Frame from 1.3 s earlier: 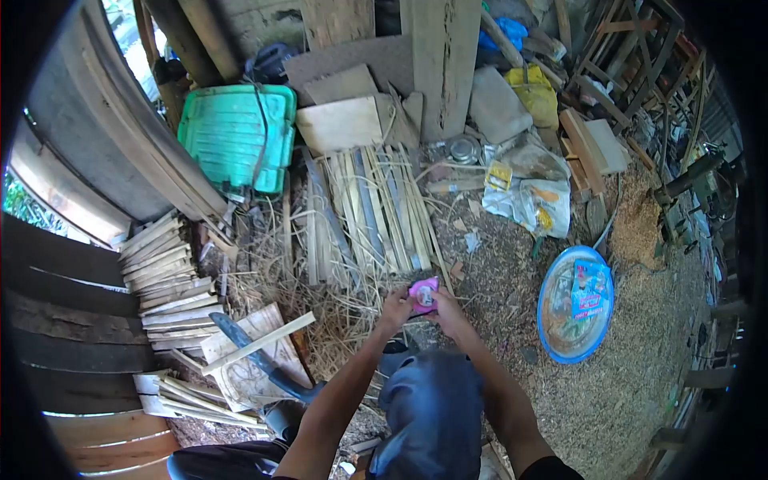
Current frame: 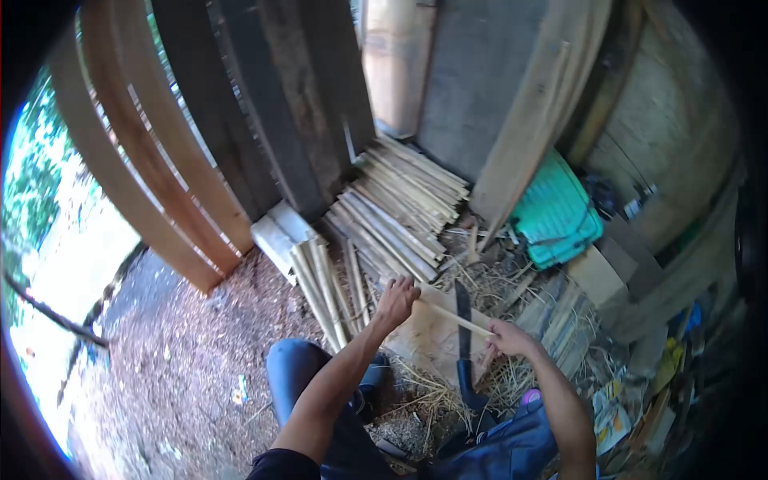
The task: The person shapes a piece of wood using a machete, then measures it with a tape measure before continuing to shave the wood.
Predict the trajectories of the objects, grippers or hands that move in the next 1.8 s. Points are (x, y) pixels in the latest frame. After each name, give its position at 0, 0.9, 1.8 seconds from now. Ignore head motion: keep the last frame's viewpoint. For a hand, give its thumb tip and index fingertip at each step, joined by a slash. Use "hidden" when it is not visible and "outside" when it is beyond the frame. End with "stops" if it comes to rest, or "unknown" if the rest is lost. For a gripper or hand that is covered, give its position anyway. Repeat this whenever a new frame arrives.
thin pale wood strip: (454, 318) (345, 324) hidden
left hand: (414, 297)/(415, 293) (324, 313)/(318, 309) (535, 320)/(536, 318)
right hand: (490, 342)/(489, 333) (333, 331)/(336, 329) (557, 348)/(555, 346)

